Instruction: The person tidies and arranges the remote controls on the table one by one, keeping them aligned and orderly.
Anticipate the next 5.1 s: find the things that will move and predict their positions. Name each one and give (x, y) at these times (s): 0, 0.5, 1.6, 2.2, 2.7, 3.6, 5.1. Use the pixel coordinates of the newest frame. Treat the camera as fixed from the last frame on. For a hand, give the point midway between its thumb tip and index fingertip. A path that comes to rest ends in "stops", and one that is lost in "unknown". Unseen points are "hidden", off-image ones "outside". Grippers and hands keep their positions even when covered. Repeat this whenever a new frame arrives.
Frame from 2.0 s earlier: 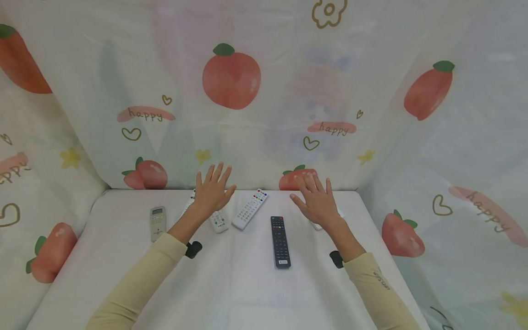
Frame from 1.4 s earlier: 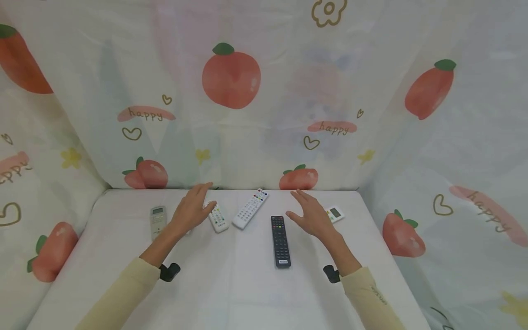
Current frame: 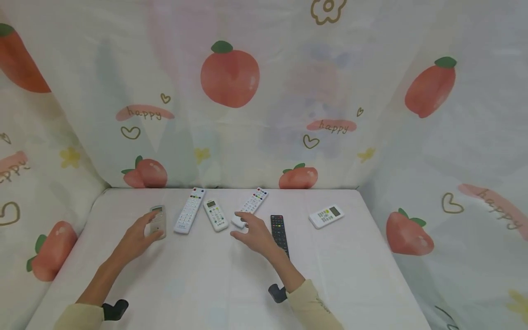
beige-gray remote with display: (158, 222) (158, 222) (158, 222) (158, 222) (152, 221) (152, 222) (150, 228)
left hand: (171, 222) (160, 227) (158, 230) (157, 227) (160, 227) (161, 230) (160, 234)
right hand: (243, 222) (224, 222) (188, 224) (181, 226) (174, 226) (169, 234) (172, 233)

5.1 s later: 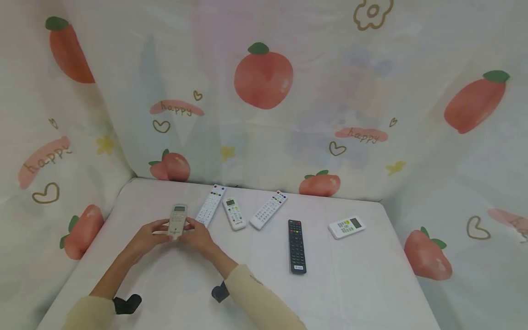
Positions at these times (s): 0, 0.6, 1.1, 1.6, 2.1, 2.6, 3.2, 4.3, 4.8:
beige-gray remote with display: (177, 222) (176, 228) (177, 240) (180, 250) (181, 257) (179, 263) (171, 268) (169, 270) (168, 271)
left hand: (181, 228) (180, 235) (179, 247) (182, 257) (184, 263) (182, 269) (174, 273) stops
right hand: (192, 228) (191, 234) (190, 244) (194, 256) (195, 263) (191, 269) (184, 273) (182, 277) (181, 278)

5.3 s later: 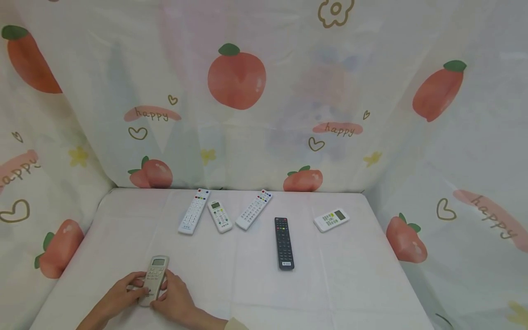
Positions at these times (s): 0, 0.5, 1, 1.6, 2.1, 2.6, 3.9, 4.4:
left hand: (159, 280) (158, 278) (156, 256) (176, 241) (185, 233) (191, 225) (198, 224) (198, 229)
right hand: (168, 285) (168, 286) (169, 286) (190, 266) (204, 245) (210, 227) (211, 223) (208, 227)

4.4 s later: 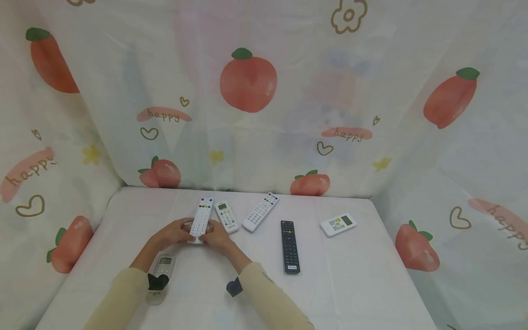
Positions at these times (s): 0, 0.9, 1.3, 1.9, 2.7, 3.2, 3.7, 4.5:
long white TV remote: (200, 220) (199, 221) (200, 223) (202, 224) (204, 239) (202, 255) (197, 268) (192, 277)
left hand: (205, 229) (204, 230) (205, 232) (208, 234) (209, 250) (207, 265) (200, 280) (196, 290)
right hand: (215, 228) (213, 231) (215, 233) (217, 235) (218, 250) (216, 267) (211, 280) (205, 289)

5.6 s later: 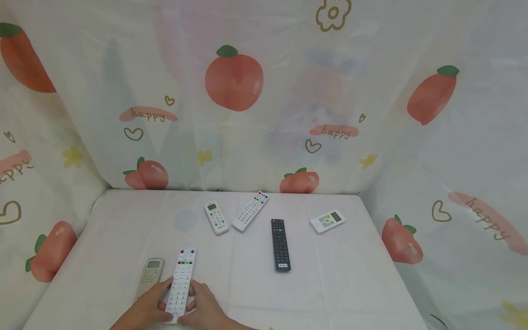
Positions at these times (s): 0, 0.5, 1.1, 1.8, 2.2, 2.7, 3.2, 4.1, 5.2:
small white remote with display and green buttons: (216, 218) (216, 218) (216, 218) (216, 218) (216, 218) (216, 218) (216, 218) (215, 224) (218, 235)
left hand: (185, 297) (185, 292) (192, 261) (208, 226) (208, 220) (213, 214) (217, 212) (218, 216) (225, 227)
right hand: (193, 299) (194, 299) (207, 285) (234, 241) (236, 236) (236, 231) (234, 229) (232, 232) (234, 245)

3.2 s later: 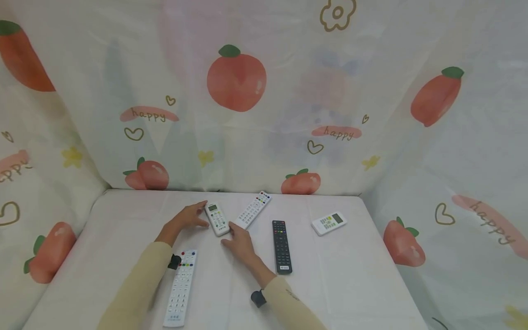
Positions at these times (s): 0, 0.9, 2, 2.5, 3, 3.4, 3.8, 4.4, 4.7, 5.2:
small white remote with display and green buttons: (217, 219) (216, 226) (219, 237) (222, 245) (224, 254) (225, 260) (223, 272) (220, 278) (218, 280) (216, 284)
left hand: (218, 213) (219, 217) (225, 228) (228, 235) (231, 242) (232, 248) (232, 259) (230, 266) (228, 267) (226, 270)
right hand: (235, 230) (233, 233) (235, 247) (237, 254) (237, 262) (237, 269) (236, 280) (233, 288) (231, 289) (230, 292)

